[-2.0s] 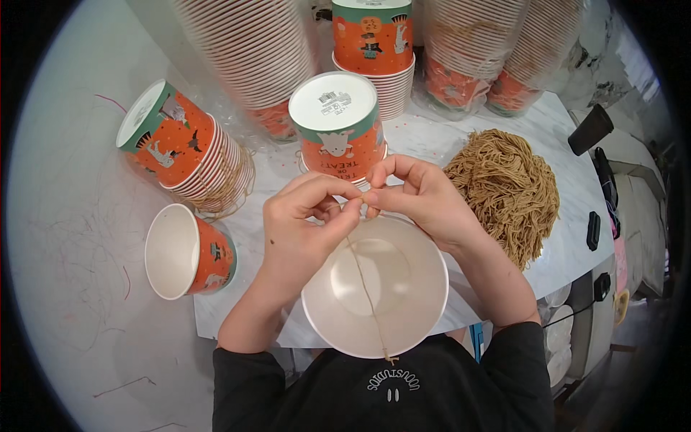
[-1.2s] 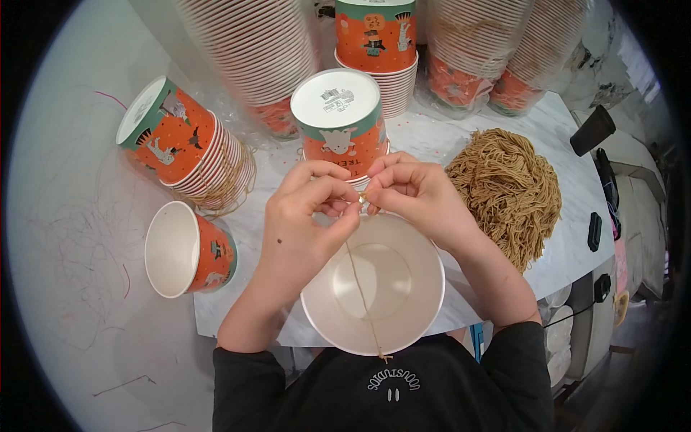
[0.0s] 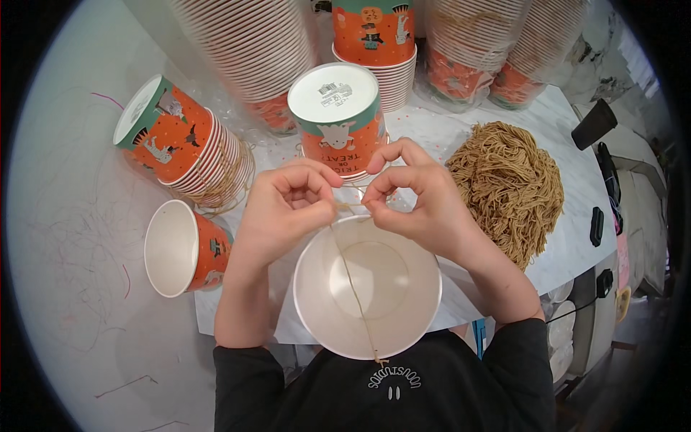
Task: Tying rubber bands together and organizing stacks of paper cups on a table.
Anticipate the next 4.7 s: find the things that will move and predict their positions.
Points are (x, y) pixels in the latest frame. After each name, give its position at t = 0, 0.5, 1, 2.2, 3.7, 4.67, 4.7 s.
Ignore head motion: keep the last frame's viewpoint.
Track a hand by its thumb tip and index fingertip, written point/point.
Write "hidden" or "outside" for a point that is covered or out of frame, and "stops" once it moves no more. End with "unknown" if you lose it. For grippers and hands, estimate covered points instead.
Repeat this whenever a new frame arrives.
orange Halloween paper cup: (367, 286) (366, 289) (358, 272) (332, 109) stops
orange Halloween paper cup: (187, 249) (187, 249) (187, 249) (187, 238) (353, 229) stops
tan twine string: (350, 279) (352, 285) (246, 333) hidden hidden hidden hidden
tan twine string: hidden hidden hidden hidden (489, 128) (378, 139) (376, 141)
left hand: (329, 202)/(329, 205) (338, 235)/(309, 217) (216, 379)/(163, 315) (232, 250)/(222, 215) (356, 256)/(355, 194) (337, 178)/(339, 148) (340, 182)/(342, 153)
right hand: (374, 209)/(373, 204) (359, 238)/(351, 233) (395, 233)/(396, 239) (461, 160)/(460, 156) (487, 126)/(492, 119) (382, 142)/(382, 146) (382, 147)/(381, 150)

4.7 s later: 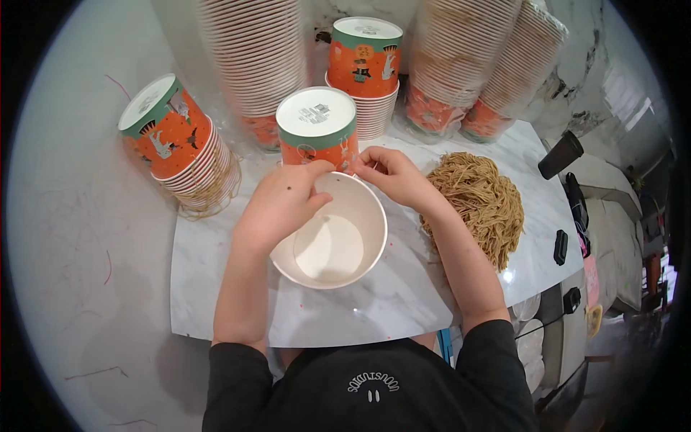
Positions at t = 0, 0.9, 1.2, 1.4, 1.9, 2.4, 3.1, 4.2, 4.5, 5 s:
orange Halloween paper cup: (328, 231) (337, 249) (337, 249) (337, 249) (333, 247) (331, 239) (337, 249) (352, 264) (356, 275) (334, 266)
tan twine string: (352, 163) (354, 199) (354, 199) (353, 199) (348, 203) (343, 207) (353, 199) (360, 196) (360, 202) (367, 199)
left hand: (319, 196)/(322, 172) (336, 201)/(344, 200) (335, 201)/(345, 201) (336, 200)/(345, 200) (338, 221)/(344, 200) (333, 210)/(339, 187) (346, 215)/(350, 188) (356, 205)/(358, 197) (358, 208)/(364, 205) (335, 199)/(340, 197)
right hand: (357, 169)/(356, 172) (367, 221)/(372, 208) (366, 226)/(371, 210) (369, 223)/(370, 213) (363, 223)/(364, 214) (356, 214)/(356, 197) (359, 213)/(356, 198) (364, 194)/(361, 190) (367, 204)/(368, 198) (386, 203)/(387, 194)

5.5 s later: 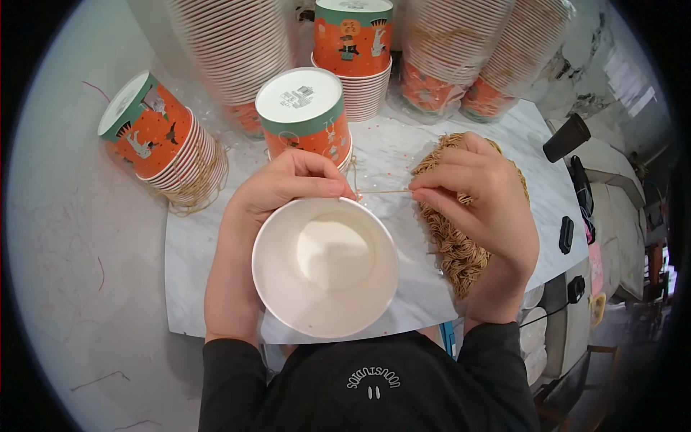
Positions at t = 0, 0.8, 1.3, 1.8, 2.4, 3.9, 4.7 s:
orange Halloween paper cup: (325, 266) (339, 273) (340, 274) (339, 269) (341, 270) (350, 265) (362, 259)
tan twine string: (383, 192) (363, 188) (362, 191) (355, 182) (360, 187) (356, 186) (362, 178)
left hand: (340, 189)/(345, 189) (365, 197)/(370, 199) (354, 194)/(364, 192) (359, 187)/(354, 175) (361, 185)/(360, 153) (347, 180)/(345, 178) (354, 158)/(355, 166)
right hand: (423, 199)/(425, 186) (393, 186)/(371, 173) (381, 185)/(376, 180) (369, 176)/(365, 168) (369, 179)/(369, 172) (356, 173)/(354, 177) (370, 176)/(373, 174)

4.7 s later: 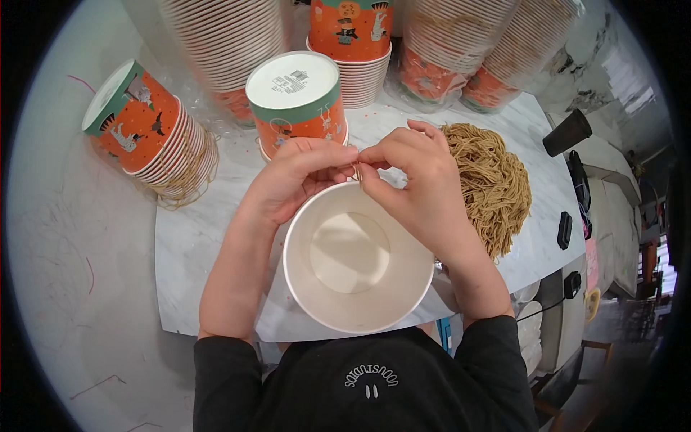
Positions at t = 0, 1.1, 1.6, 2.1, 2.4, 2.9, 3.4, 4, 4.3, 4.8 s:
orange Halloween paper cup: (357, 257) (362, 264) (361, 263) (352, 265) (350, 268) (350, 274) (335, 264) (324, 268) (338, 261) (319, 249)
tan twine string: (357, 171) (361, 180) (357, 179) (343, 185) (342, 183) (343, 182) (352, 157) (370, 143) (388, 155) (399, 153)
left hand: (349, 149)/(350, 157) (349, 159)/(354, 170) (351, 163)/(354, 174) (339, 174)/(343, 179) (331, 172)/(338, 177) (334, 170)/(338, 168) (344, 152)/(344, 133) (349, 165)/(337, 131) (331, 199)/(334, 182) (324, 180)/(319, 170)
right hand: (367, 168)/(370, 166) (366, 172)/(373, 170) (364, 180)/(372, 174) (352, 192)/(359, 185) (356, 197)/(364, 189) (357, 208)/(362, 199) (349, 174)/(349, 164) (451, 95)/(416, 83) (512, 88)/(499, 83) (592, 114)/(586, 104)

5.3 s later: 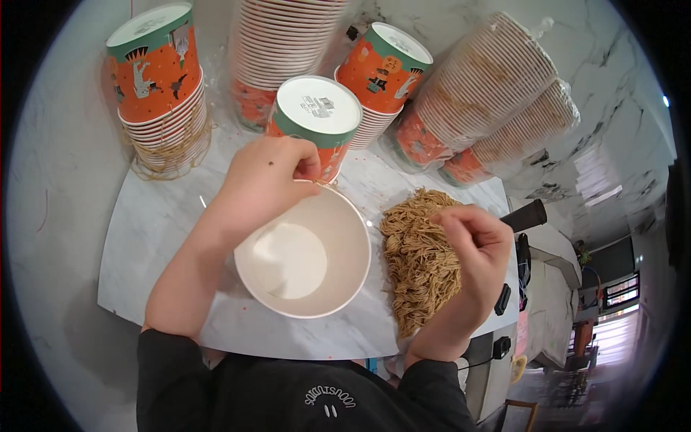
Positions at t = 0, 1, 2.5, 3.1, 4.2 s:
orange Halloween paper cup: (302, 251) (314, 281) (306, 265) (295, 262) (295, 273)
tan twine string: (378, 205) (372, 239) (294, 248) (326, 256) (367, 242)
left hand: (308, 186)/(308, 174) (360, 236)/(359, 225) (308, 271)/(324, 246) (318, 258)/(328, 253) (359, 245)/(361, 229)
right hand: (447, 220)/(439, 216) (378, 240)/(370, 219) (346, 270)/(348, 263) (344, 266)/(345, 253) (361, 249)/(361, 236)

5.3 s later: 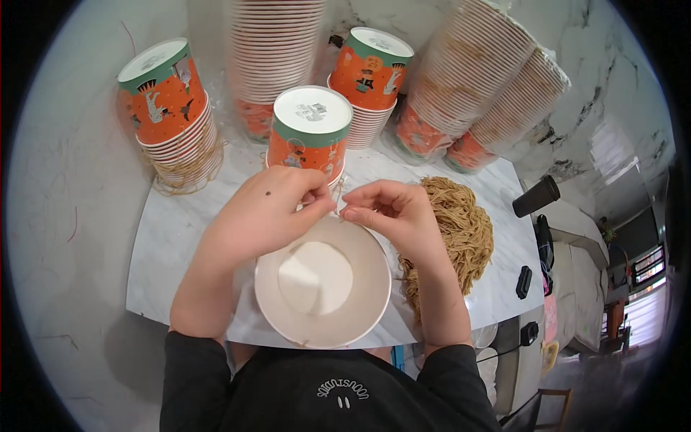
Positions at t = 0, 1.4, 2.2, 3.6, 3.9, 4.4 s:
orange Halloween paper cup: (323, 281) (308, 280) (310, 278) (302, 283) (309, 282) (313, 276)
tan twine string: (336, 207) (269, 268) (276, 266) (276, 265) (280, 264) (284, 269)
left hand: (323, 200)/(311, 200) (337, 219)/(338, 197) (335, 210)/(335, 213) (332, 220)/(330, 215) (334, 207)/(330, 201) (333, 200)/(326, 192)
right hand: (348, 213)/(348, 205) (346, 213)/(341, 208) (336, 233)/(347, 219) (343, 220)/(344, 212) (345, 205)/(346, 200) (343, 195)/(342, 195)

